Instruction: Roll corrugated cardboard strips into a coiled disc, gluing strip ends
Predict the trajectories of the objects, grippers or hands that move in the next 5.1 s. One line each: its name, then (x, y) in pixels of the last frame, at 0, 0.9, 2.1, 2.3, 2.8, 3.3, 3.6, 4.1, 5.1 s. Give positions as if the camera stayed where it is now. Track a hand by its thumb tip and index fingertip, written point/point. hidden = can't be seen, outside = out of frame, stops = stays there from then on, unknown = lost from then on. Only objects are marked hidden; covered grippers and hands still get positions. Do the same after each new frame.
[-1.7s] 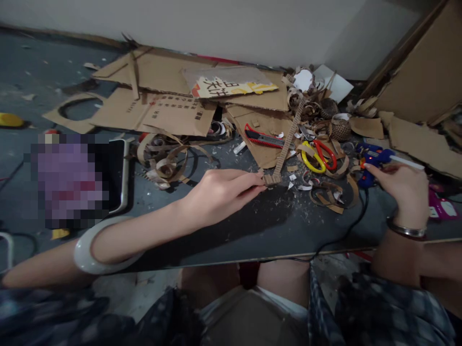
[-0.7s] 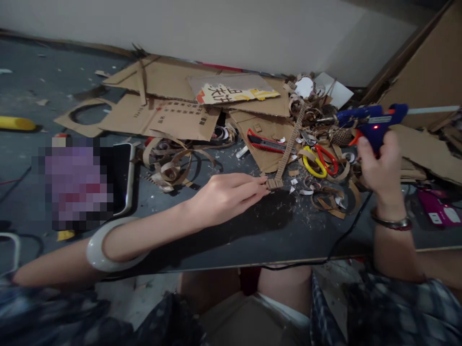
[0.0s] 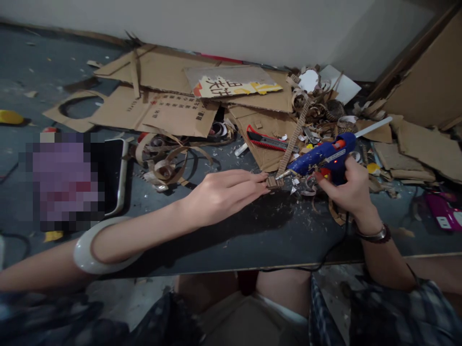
blue hot glue gun: (328, 157) (338, 159) (396, 155) (395, 150) (389, 156) stops
long corrugated cardboard strip: (295, 136) (295, 136) (295, 136) (295, 136) (295, 136) (295, 136) (297, 138) (308, 141) (353, 182)
right hand: (315, 174)/(325, 168) (325, 171)/(341, 154) (380, 165)/(412, 160) (380, 163)/(407, 160) (375, 168)/(406, 165) (321, 161)/(325, 175) (279, 170)/(286, 177) (299, 154)/(301, 166) (281, 189)/(286, 184)

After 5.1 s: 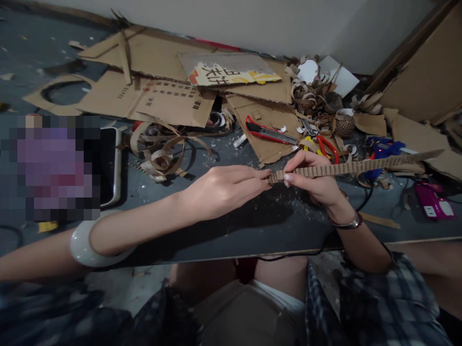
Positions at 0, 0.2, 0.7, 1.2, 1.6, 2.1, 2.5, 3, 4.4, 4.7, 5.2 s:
coiled cardboard disc: (271, 178) (271, 180) (273, 183) (274, 185) (274, 184) (274, 185) (274, 183) (273, 184) (271, 180) (268, 175) (256, 174)
long corrugated cardboard strip: (354, 167) (351, 168) (353, 170) (355, 172) (356, 172) (355, 176) (354, 174) (355, 175) (359, 176) (357, 170) (339, 168)
left hand: (262, 191)/(269, 188) (262, 191)/(268, 189) (263, 194)/(267, 193) (264, 195)/(268, 193) (265, 196)/(266, 193) (264, 196)/(268, 194) (265, 195)/(267, 193) (264, 195)/(270, 194) (264, 192)/(272, 188) (265, 185)/(268, 184) (267, 178)/(265, 169)
right hand: (282, 178)/(286, 173) (281, 177)/(285, 175) (281, 182)/(286, 182) (282, 184)/(287, 185) (284, 177)/(289, 175) (281, 187)/(289, 185) (282, 178)/(293, 175) (275, 185)/(289, 180) (273, 182)/(285, 178) (282, 174)/(283, 164) (282, 169)/(284, 161)

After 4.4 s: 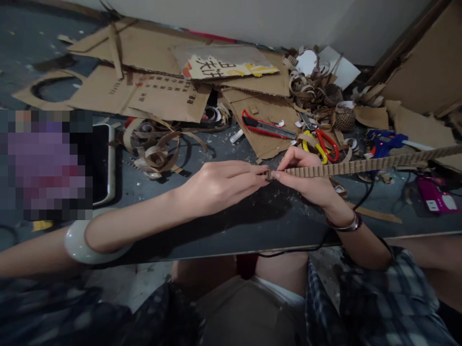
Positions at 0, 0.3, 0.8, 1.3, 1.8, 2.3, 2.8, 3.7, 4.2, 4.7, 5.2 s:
coiled cardboard disc: (267, 175) (265, 170) (252, 169) (265, 170) (268, 175) (269, 177) (268, 176) (267, 178) (262, 165) (271, 165) (265, 154)
long corrugated cardboard strip: (357, 166) (353, 161) (334, 159) (331, 163) (359, 157) (361, 162) (363, 186) (358, 186) (333, 154) (325, 153) (352, 166)
left hand: (260, 188)/(268, 183) (262, 180)/(264, 179) (263, 173)/(261, 164) (261, 180)/(265, 176) (261, 187)/(268, 183) (261, 189)/(266, 185) (261, 189)/(268, 185) (263, 189)/(266, 186) (257, 176)/(255, 176) (254, 187)/(251, 192) (259, 165)/(264, 159)
right hand: (269, 177)/(283, 172) (279, 168)/(280, 158) (278, 163)/(281, 155) (274, 168)/(277, 174) (273, 172)/(281, 180) (278, 168)/(283, 178) (273, 171)/(279, 184) (273, 173)/(281, 187) (288, 158)/(292, 164) (296, 164)/(277, 146) (275, 182)/(279, 146)

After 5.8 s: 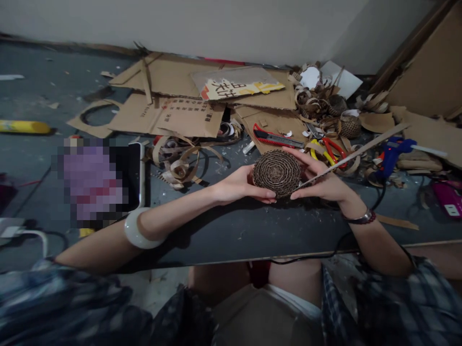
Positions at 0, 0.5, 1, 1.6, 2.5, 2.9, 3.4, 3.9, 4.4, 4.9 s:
coiled cardboard disc: (277, 173) (281, 166) (274, 172) (280, 164) (280, 174) (281, 165) (284, 183) (280, 167) (280, 175) (278, 171)
long corrugated cardboard strip: (354, 155) (355, 159) (339, 154) (346, 171) (338, 179) (330, 183) (335, 184) (316, 189) hidden hidden
left hand: (275, 196)/(276, 179) (274, 189)/(273, 168) (275, 197)/(275, 173) (277, 199)/(275, 174) (275, 205)/(278, 191) (275, 194)/(271, 179) (271, 208)/(275, 192) (275, 191)/(274, 176) (271, 194)/(274, 175) (274, 197)/(274, 177)
right hand: (292, 200)/(283, 147) (285, 199)/(289, 144) (293, 202)/(287, 145) (285, 200)/(292, 141) (288, 208)/(285, 148) (280, 201)/(295, 142) (301, 214)/(288, 149) (281, 201)/(293, 144) (289, 206)/(286, 151) (285, 204)/(289, 145)

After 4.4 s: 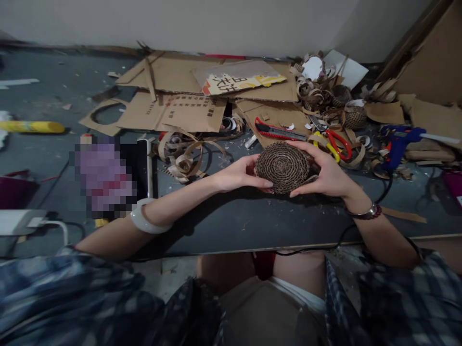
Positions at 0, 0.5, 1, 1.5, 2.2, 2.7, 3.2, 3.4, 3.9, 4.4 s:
blue hot glue gun: (401, 138) (401, 138) (401, 138) (401, 138) (401, 138) (401, 141) (458, 108) (423, 82) (337, 124) (335, 126)
coiled cardboard disc: (282, 167) (280, 163) (290, 154) (277, 163) (271, 167) stops
left hand: (273, 186)/(276, 167) (276, 189)/(277, 169) (272, 184)/(275, 162) (272, 162)/(274, 151) (273, 158)/(276, 152) (269, 156)/(272, 151) (266, 153)/(267, 147) (266, 153)/(265, 146) (268, 156)/(267, 149) (270, 156)/(271, 151)
right hand: (291, 197)/(287, 142) (288, 195)/(291, 136) (288, 185)/(300, 133) (283, 170)/(283, 168) (286, 170)/(276, 154) (390, 153)/(404, 161) (424, 134)/(441, 133) (400, 115)/(408, 110) (317, 148)/(335, 124) (324, 146)/(332, 125)

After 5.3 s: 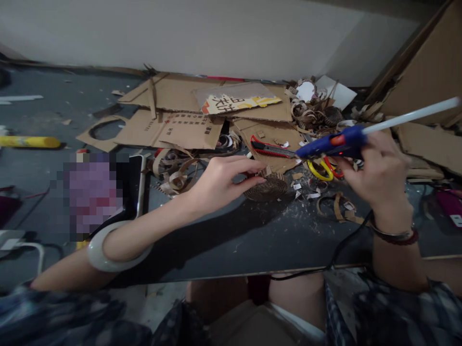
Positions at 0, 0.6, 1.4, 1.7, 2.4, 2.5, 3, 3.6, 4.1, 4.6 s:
blue hot glue gun: (339, 145) (391, 157) (388, 160) stops
left hand: (263, 178)/(266, 171) (263, 177)/(265, 171) (263, 177)/(264, 170) (262, 177)/(266, 170) (263, 181)/(267, 174) (263, 182)/(266, 174) (263, 183)/(267, 177) (266, 183)/(269, 178) (267, 185)/(274, 182) (269, 184)/(276, 177)
right hand: (340, 157)/(353, 138) (382, 169)/(405, 163) (287, 185)/(286, 168) (273, 184)/(275, 176) (268, 188)/(268, 177) (268, 189)/(267, 176) stops

